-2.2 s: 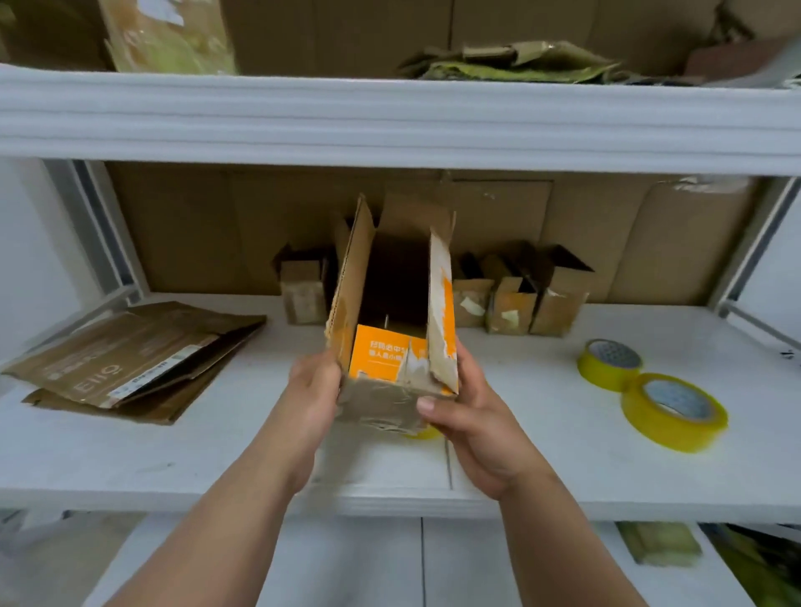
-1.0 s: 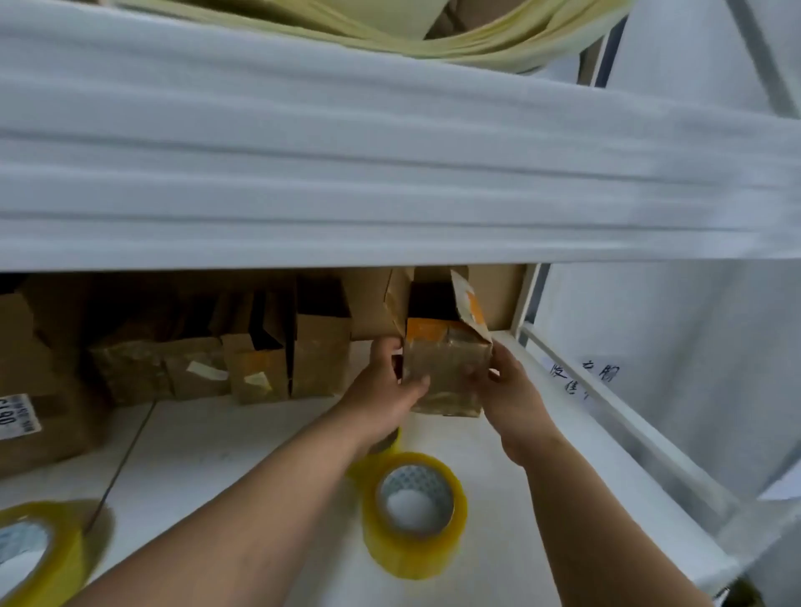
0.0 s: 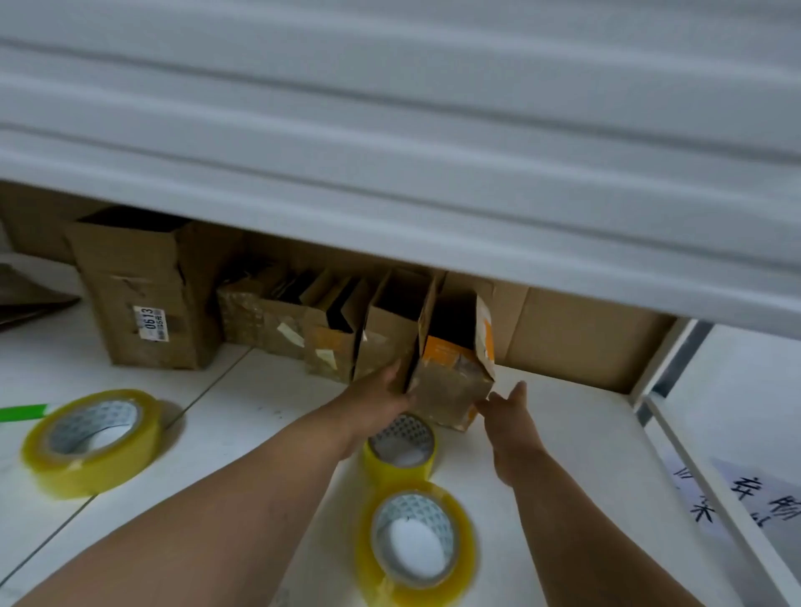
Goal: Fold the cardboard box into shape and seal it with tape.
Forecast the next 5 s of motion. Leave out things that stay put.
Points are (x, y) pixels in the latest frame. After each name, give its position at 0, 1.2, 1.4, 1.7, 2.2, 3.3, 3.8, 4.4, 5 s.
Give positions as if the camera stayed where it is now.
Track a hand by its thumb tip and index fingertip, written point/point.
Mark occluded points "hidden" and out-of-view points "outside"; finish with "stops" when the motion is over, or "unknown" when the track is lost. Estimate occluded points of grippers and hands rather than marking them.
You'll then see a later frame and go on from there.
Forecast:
small cardboard box with orange flaps: (453, 365) hidden hidden hidden hidden (430, 374) stops
left hand: (421, 392)/(415, 353) outside outside outside outside outside outside outside outside
right hand: (475, 400)/(520, 382) outside outside outside outside outside outside outside outside

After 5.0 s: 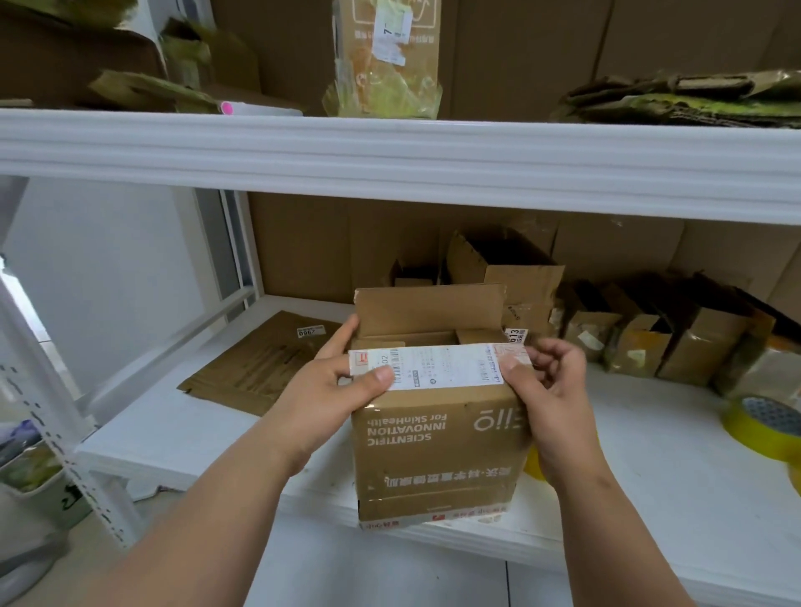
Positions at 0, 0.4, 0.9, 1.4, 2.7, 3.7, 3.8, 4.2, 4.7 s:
brown Eiio cardboard box with white label: (436, 407) (439, 407) (436, 413) (431, 415) (431, 415) (425, 421) (425, 421) (437, 412) (437, 412)
yellow tape roll: (537, 463) (537, 463) (537, 463) (537, 463) (545, 396) (429, 325) (428, 329) (412, 326) (446, 318)
left hand: (397, 365)/(401, 354) (403, 370)/(355, 279) (390, 349)/(378, 328) (378, 348)/(382, 326) (394, 348)/(398, 340) (372, 333)/(374, 340) (367, 333)/(371, 342) (349, 314)/(357, 330) (337, 296)/(349, 309)
right hand: (502, 356)/(529, 340) (492, 368)/(556, 299) (478, 356)/(489, 315) (473, 355)/(470, 351) (546, 397)/(549, 386) (405, 354)/(401, 324) (403, 353)/(401, 322) (414, 340)/(431, 325) (439, 325)/(454, 315)

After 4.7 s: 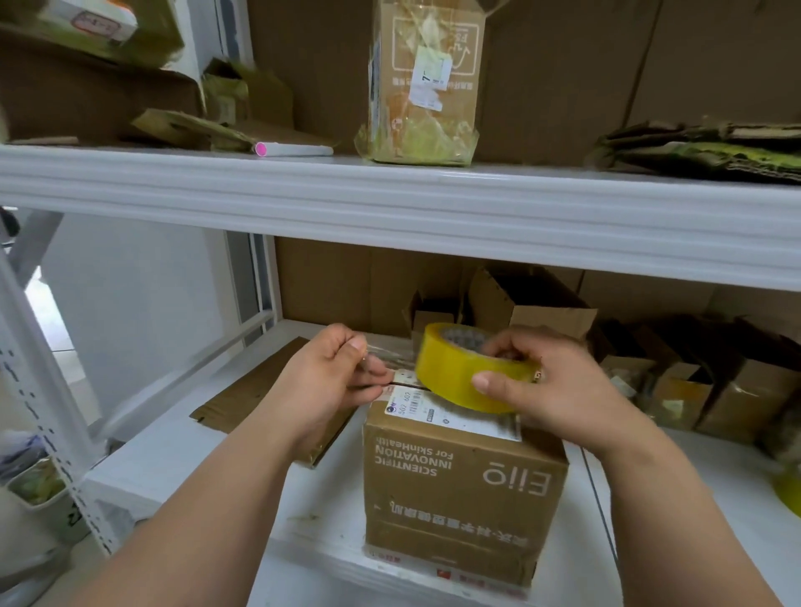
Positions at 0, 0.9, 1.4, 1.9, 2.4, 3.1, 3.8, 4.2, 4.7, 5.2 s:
brown Eiio cardboard box with white label: (461, 473) (461, 473) (461, 473) (461, 473) (446, 455) (458, 462) (467, 467) (477, 467) (468, 469) (452, 448)
yellow tape roll: (474, 368) (538, 385) (584, 394) (564, 397) (546, 391) (557, 389) (677, 451) (651, 492) (600, 501) (569, 525)
left hand: (359, 336)/(371, 350) (343, 348)/(355, 354) (348, 335)/(359, 339) (351, 346)/(360, 347) (368, 385)/(361, 394) (471, 433)/(420, 331) (473, 434)/(438, 331) (482, 425)/(449, 347) (544, 414)/(490, 364) (472, 452)/(487, 374)
right hand: (468, 378)/(483, 366) (535, 400)/(551, 399) (562, 371)/(575, 384) (539, 394)/(564, 407) (524, 394)/(549, 408) (537, 396)/(564, 404) (621, 372)/(624, 395) (605, 408)/(605, 428) (553, 419)/(568, 454) (559, 499)/(536, 472)

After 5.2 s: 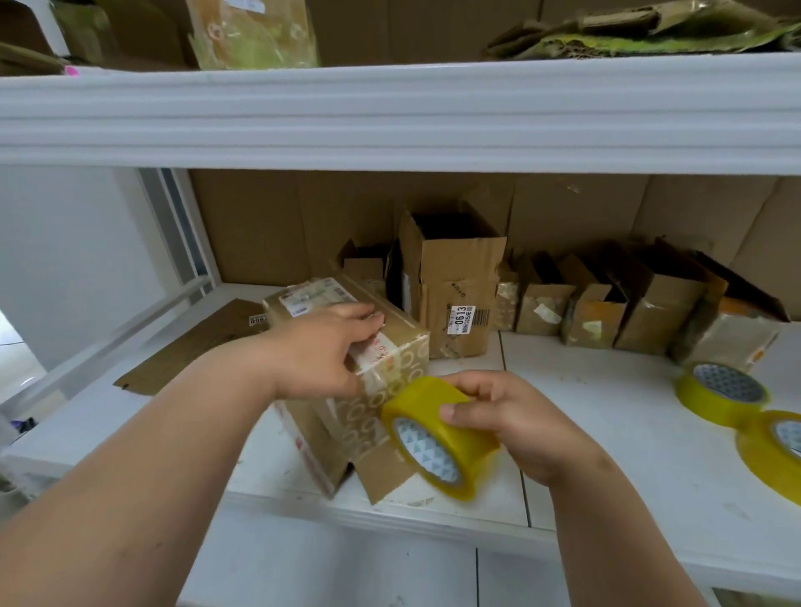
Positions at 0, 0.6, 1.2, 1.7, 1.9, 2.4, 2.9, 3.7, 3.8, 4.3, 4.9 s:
brown Eiio cardboard box with white label: (344, 382) (331, 384) (339, 384) (338, 366) stops
yellow tape roll: (438, 436) (370, 456) (375, 464) (382, 463) (382, 461) (378, 455) (380, 455) (377, 460) stops
green utility knife: hidden (416, 387) (416, 387) (416, 387) (416, 387) (420, 383) (440, 380) (365, 393) (362, 393) (416, 389) (442, 399)
left hand: (363, 383)/(384, 309) (350, 373)/(352, 328) (343, 380)/(342, 361) (366, 410)/(331, 356) (365, 414)/(331, 358) (358, 406)/(329, 358) (361, 410)/(335, 401) (353, 410)/(354, 410) (355, 408)/(356, 410) (354, 412)/(355, 414) (364, 409)/(365, 408)
right hand: (434, 414)/(422, 394) (370, 464)/(369, 421) (376, 451)/(371, 457) (391, 453)/(380, 459) (430, 405)/(420, 420) (422, 394)/(426, 388) (455, 390)/(436, 371) (368, 391)/(355, 388) (364, 390)/(351, 389) (434, 392)/(420, 393) (406, 386)/(396, 394)

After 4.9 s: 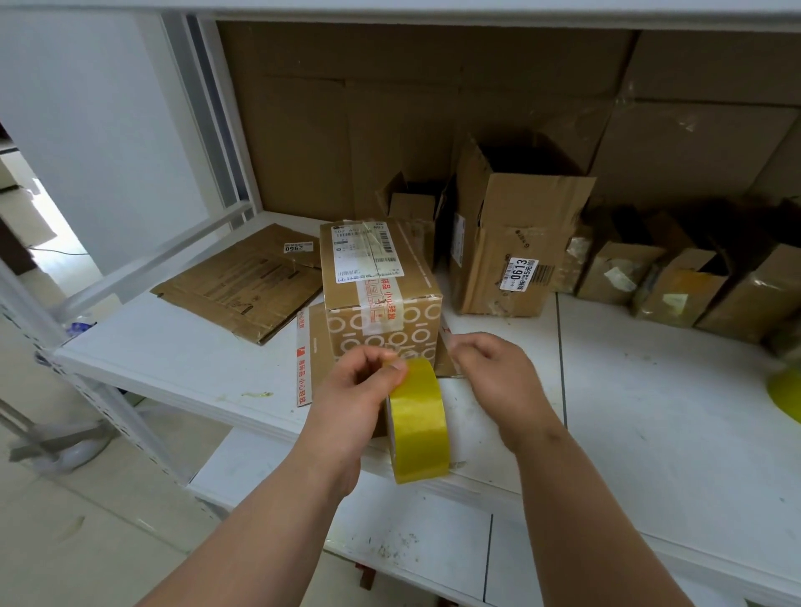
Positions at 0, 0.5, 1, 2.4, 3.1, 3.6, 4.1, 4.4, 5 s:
yellow tape roll: (418, 419) (417, 421) (420, 423) (415, 424) (442, 380) (495, 383) (514, 387) (500, 369) (545, 304)
green utility knife: (493, 359) (517, 371) stops
left hand: (403, 360)/(404, 359) (401, 357)/(405, 357) (389, 308)/(373, 256) (414, 352)/(415, 352) (388, 307)/(386, 321) (347, 258)/(351, 285) (306, 250)/(318, 270) (269, 247)/(278, 263) (274, 267)/(276, 283)
right hand: (451, 341)/(439, 348) (413, 357)/(414, 356) (418, 355)/(417, 360) (426, 355)/(422, 360) (459, 426)/(441, 391) (503, 374)/(499, 377) (498, 368)/(501, 367) (522, 338)/(507, 332) (509, 257)/(516, 270)

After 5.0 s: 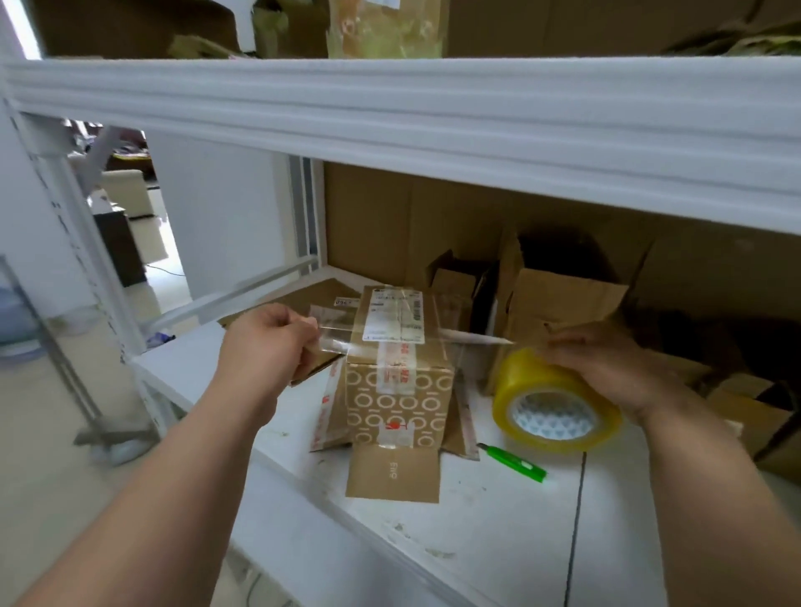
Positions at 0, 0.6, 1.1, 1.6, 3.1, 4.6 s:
yellow tape roll: (556, 403) (535, 407) (505, 435) (498, 434) (476, 439) (468, 440)
left hand: (309, 324)/(308, 338) (304, 371)/(307, 372) (341, 393)/(337, 397) (348, 363)/(361, 377) (365, 381)/(358, 382) (379, 381)/(343, 339)
right hand: (524, 350)/(530, 363) (492, 349)/(506, 371) (446, 390)/(483, 398) (454, 383)/(464, 381) (430, 378)/(458, 397) (432, 402)/(436, 395)

